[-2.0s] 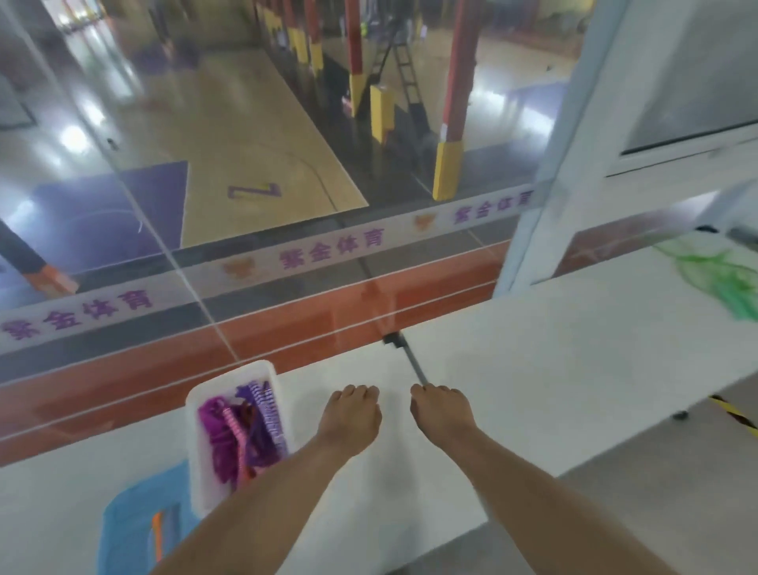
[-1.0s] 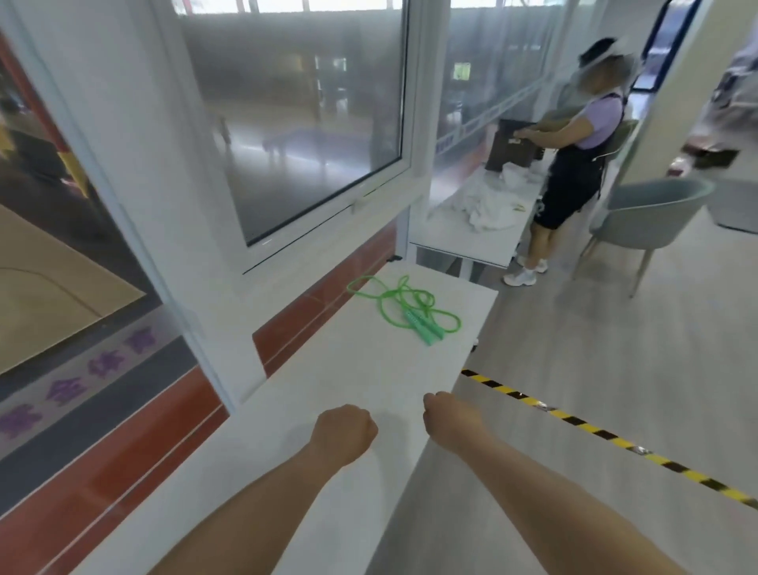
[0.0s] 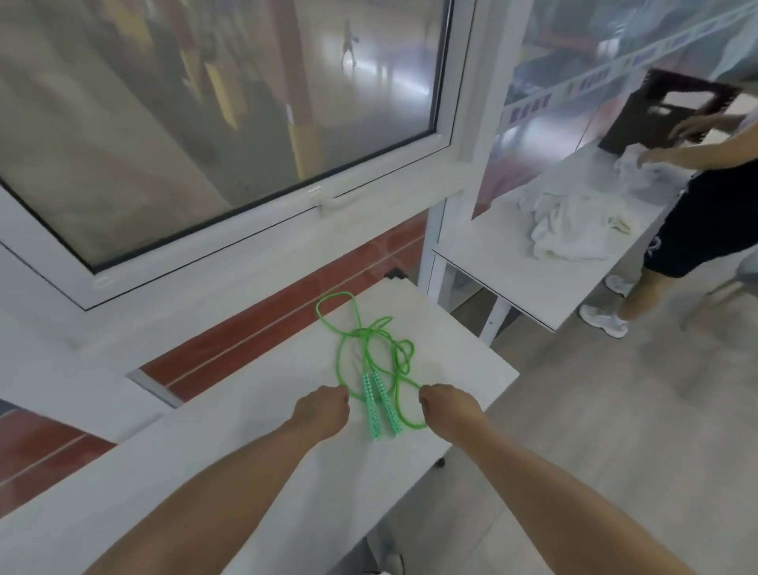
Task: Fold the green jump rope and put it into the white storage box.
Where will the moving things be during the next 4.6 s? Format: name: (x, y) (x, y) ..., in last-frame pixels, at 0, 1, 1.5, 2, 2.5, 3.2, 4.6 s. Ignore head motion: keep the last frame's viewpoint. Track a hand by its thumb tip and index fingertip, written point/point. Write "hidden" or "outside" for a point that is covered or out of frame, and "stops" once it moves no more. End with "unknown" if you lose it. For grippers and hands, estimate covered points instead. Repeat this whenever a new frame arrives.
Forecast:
green jump rope: (375, 365) (381, 358) (381, 354) (357, 362) (372, 378) (353, 380) (349, 376)
left hand: (342, 398)/(342, 401) (368, 383)/(363, 383) (301, 384)/(301, 382) (259, 419)/(273, 415) (352, 380)/(368, 375) (275, 404)/(280, 400) (304, 396)/(312, 396)
right hand: (434, 401)/(431, 405) (414, 341)/(406, 346) (361, 342)/(378, 334) (359, 324)/(355, 334) (344, 376)/(355, 379) (366, 357)/(373, 364) (348, 360)/(337, 366)

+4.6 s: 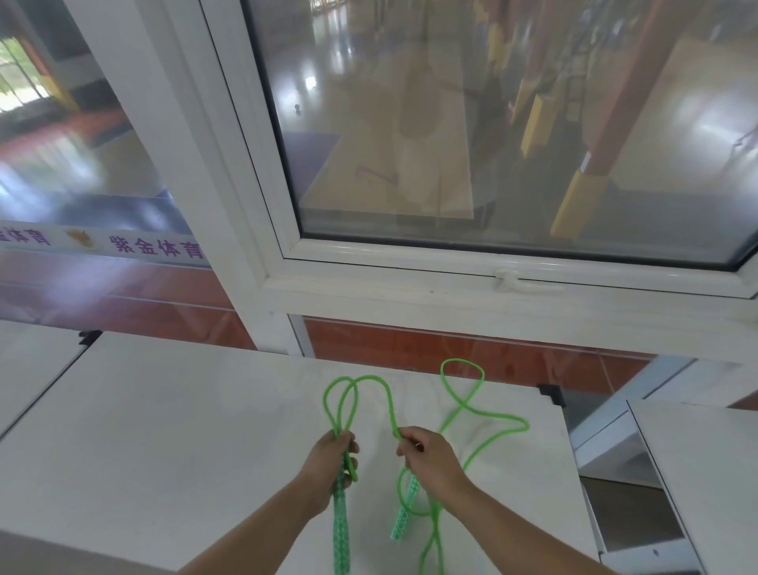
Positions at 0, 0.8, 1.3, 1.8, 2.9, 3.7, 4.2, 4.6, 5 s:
green jump rope: (403, 456) (394, 457) (405, 458) (391, 453) (383, 447) (391, 438) (369, 444) (379, 441) (359, 435)
left hand: (348, 438)/(354, 445) (320, 418)/(326, 424) (382, 440)/(386, 469) (320, 429)/(320, 440) (324, 425)/(318, 435) (375, 434)/(376, 453) (344, 421)/(343, 438) (377, 449)/(382, 470) (343, 430)/(335, 442)
right hand: (406, 445)/(393, 440) (394, 472)/(397, 487) (381, 444)/(392, 462) (421, 450)/(440, 466) (404, 458)/(412, 475) (372, 457)/(373, 476) (383, 460)/(387, 471) (377, 446)/(386, 459) (396, 436)/(413, 449)

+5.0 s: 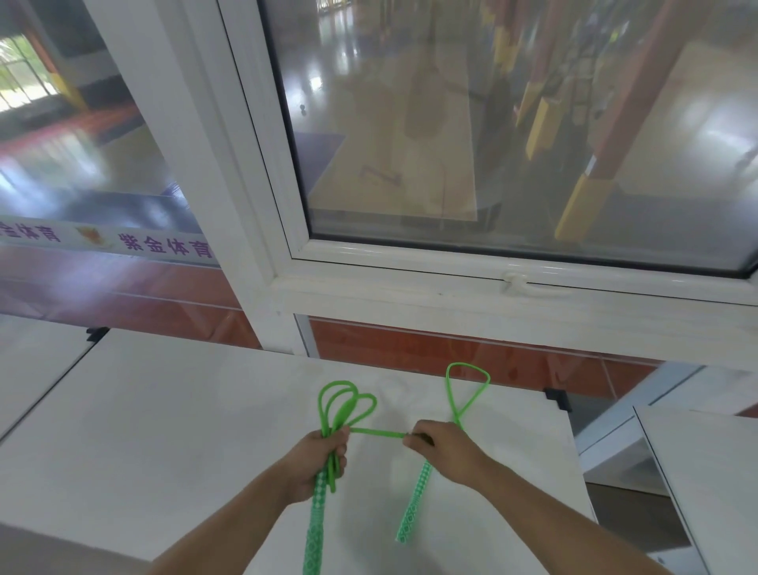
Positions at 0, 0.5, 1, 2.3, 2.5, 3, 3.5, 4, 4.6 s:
green jump rope: (367, 436) (336, 422) (371, 439) (386, 458) (382, 463) (295, 431) (366, 451) (353, 440) (360, 444)
left hand: (351, 432)/(343, 444) (298, 400)/(296, 414) (368, 428)/(374, 438) (395, 464)/(400, 477) (392, 481)/(389, 489) (291, 421)/(294, 430) (373, 441)/(383, 461) (357, 424)/(363, 434) (368, 436)/(373, 448)
right hand: (404, 439)/(421, 452) (439, 423)/(452, 448) (393, 437)/(377, 436) (393, 466)/(408, 484) (392, 470)/(422, 487) (458, 431)/(451, 445) (380, 459)/(381, 481) (384, 470)/(381, 489) (392, 461)/(398, 475)

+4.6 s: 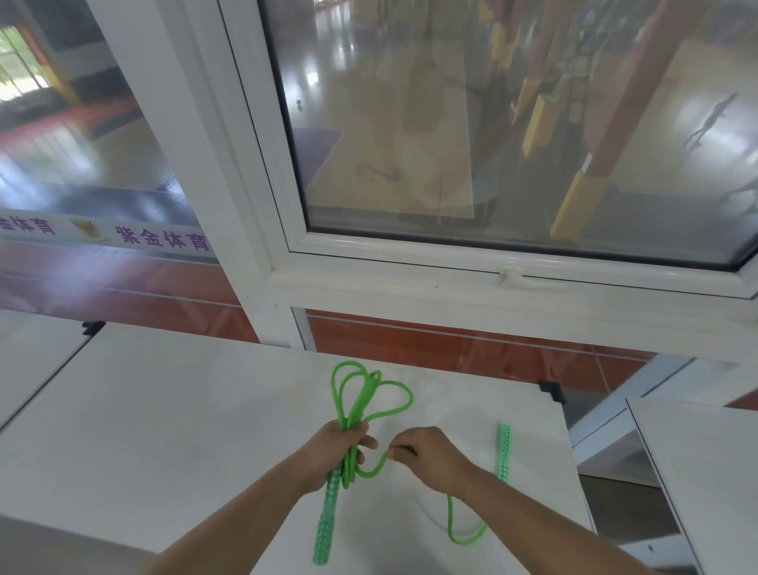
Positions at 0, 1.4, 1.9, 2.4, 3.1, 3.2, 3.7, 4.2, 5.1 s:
green jump rope: (358, 433) (401, 442) (363, 417) (404, 424) (404, 451) (414, 456) (375, 389) (411, 458) (375, 410)
left hand: (366, 425)/(370, 437) (396, 460)/(395, 459) (349, 427)/(347, 425) (390, 428)/(384, 426) (383, 443)/(382, 432) (393, 446)/(388, 439) (374, 394)/(364, 400) (400, 459)/(389, 455) (384, 412)/(385, 418)
right hand: (389, 449)/(394, 463) (412, 424)/(407, 429) (386, 458)/(401, 463) (415, 413)/(414, 419) (401, 421)/(407, 423) (403, 413)/(410, 418) (404, 430)/(409, 442) (395, 415)/(399, 402) (381, 436)/(379, 451)

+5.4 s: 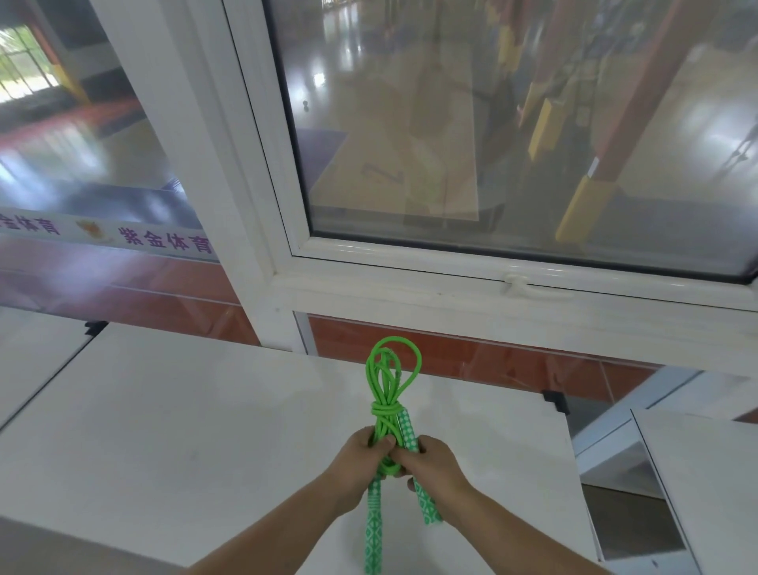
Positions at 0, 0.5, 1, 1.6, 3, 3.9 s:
green jump rope: (388, 421) (392, 420) (390, 423) (404, 426) (416, 438) (410, 447)
left hand: (391, 439)/(399, 443) (390, 442)/(385, 450) (388, 446)/(388, 453) (386, 452)/(388, 452) (401, 476)/(398, 476) (391, 485)/(389, 487)
right hand: (389, 450)/(398, 456) (400, 460)/(399, 455) (402, 448)/(404, 453) (407, 442)/(414, 434) (413, 458)/(416, 466) (420, 451)/(414, 458)

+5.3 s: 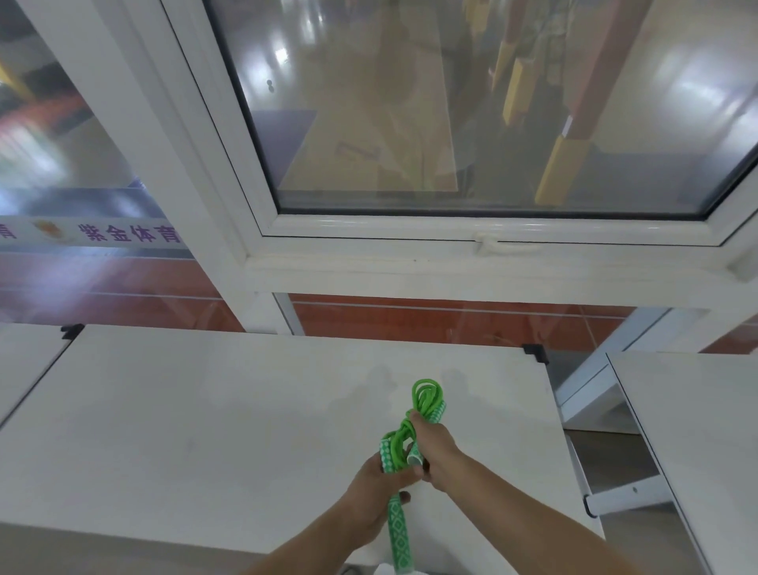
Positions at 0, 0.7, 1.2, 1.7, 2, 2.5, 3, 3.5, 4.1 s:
green jump rope: (407, 432) (396, 422) (400, 426) (406, 436) (405, 425) (398, 420) (394, 404) stops
left hand: (428, 473)/(421, 458) (391, 456)/(391, 453) (383, 441)/(396, 446) (400, 465)/(406, 455) (394, 454)/(402, 451) (390, 449)/(390, 444) (389, 430)/(391, 428) (389, 427)/(392, 423) (385, 433)/(386, 424)
right hand: (410, 410)/(406, 433) (394, 433)/(390, 443) (393, 431)/(391, 440) (400, 429)/(397, 449) (404, 428)/(395, 445) (392, 438)/(397, 437) (394, 426)/(395, 427) stops

